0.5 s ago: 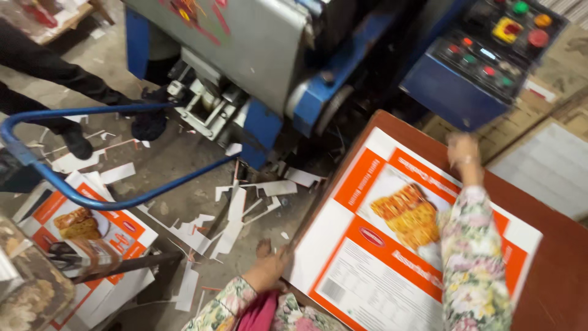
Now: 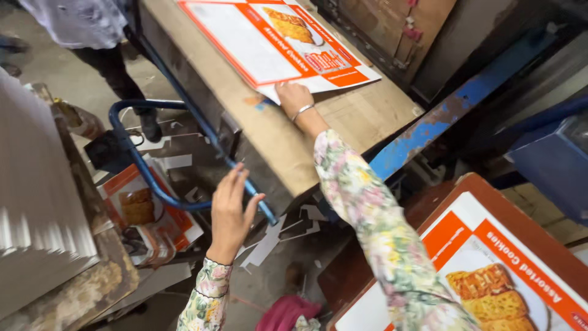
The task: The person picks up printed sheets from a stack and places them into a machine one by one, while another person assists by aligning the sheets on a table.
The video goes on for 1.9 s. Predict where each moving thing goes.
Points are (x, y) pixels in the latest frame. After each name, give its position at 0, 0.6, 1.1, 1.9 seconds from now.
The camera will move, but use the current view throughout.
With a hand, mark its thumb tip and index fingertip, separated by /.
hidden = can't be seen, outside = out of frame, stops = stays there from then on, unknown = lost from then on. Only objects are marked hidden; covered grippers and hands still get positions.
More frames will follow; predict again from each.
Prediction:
orange and white printed cookie box sheet: (280, 41) (488, 317) (442, 302) (442, 302)
left hand: (262, 195)/(242, 167) outside outside/(359, 303) (316, 290)/(326, 265)
right hand: (283, 93)/(282, 91) outside outside (539, 221)/(540, 230)

